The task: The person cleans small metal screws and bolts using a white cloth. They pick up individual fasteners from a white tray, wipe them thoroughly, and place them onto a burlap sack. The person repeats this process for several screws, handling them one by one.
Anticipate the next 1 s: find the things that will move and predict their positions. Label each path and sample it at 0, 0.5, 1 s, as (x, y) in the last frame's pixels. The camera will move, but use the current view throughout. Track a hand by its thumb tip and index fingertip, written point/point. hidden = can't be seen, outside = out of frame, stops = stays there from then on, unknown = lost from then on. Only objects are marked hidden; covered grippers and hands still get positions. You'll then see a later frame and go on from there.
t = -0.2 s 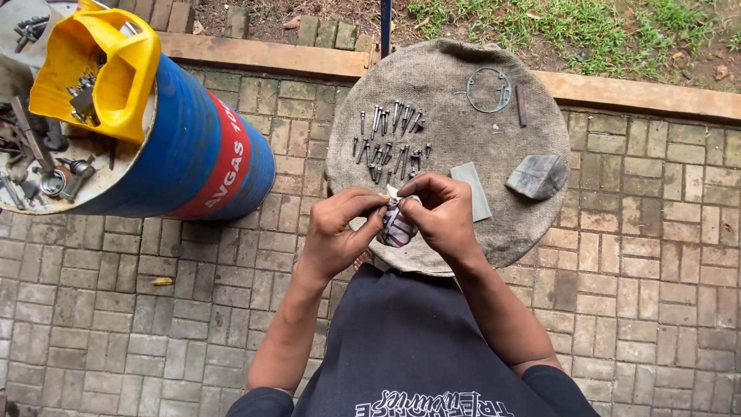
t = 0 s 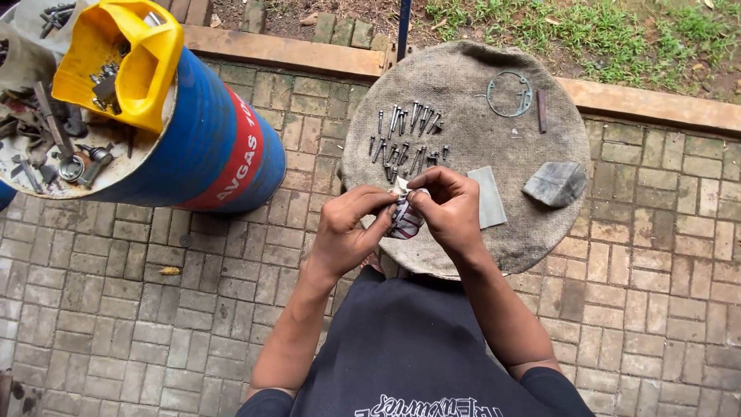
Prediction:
white patterned cloth: (404, 217) (423, 216) (423, 213)
small metal screw: (398, 199) (417, 202) (419, 198)
left hand: (391, 203)/(398, 204) (412, 202)/(415, 202) (415, 201)/(418, 203)
right hand: (411, 196)/(410, 187) (427, 199)/(425, 195) (428, 202)/(427, 193)

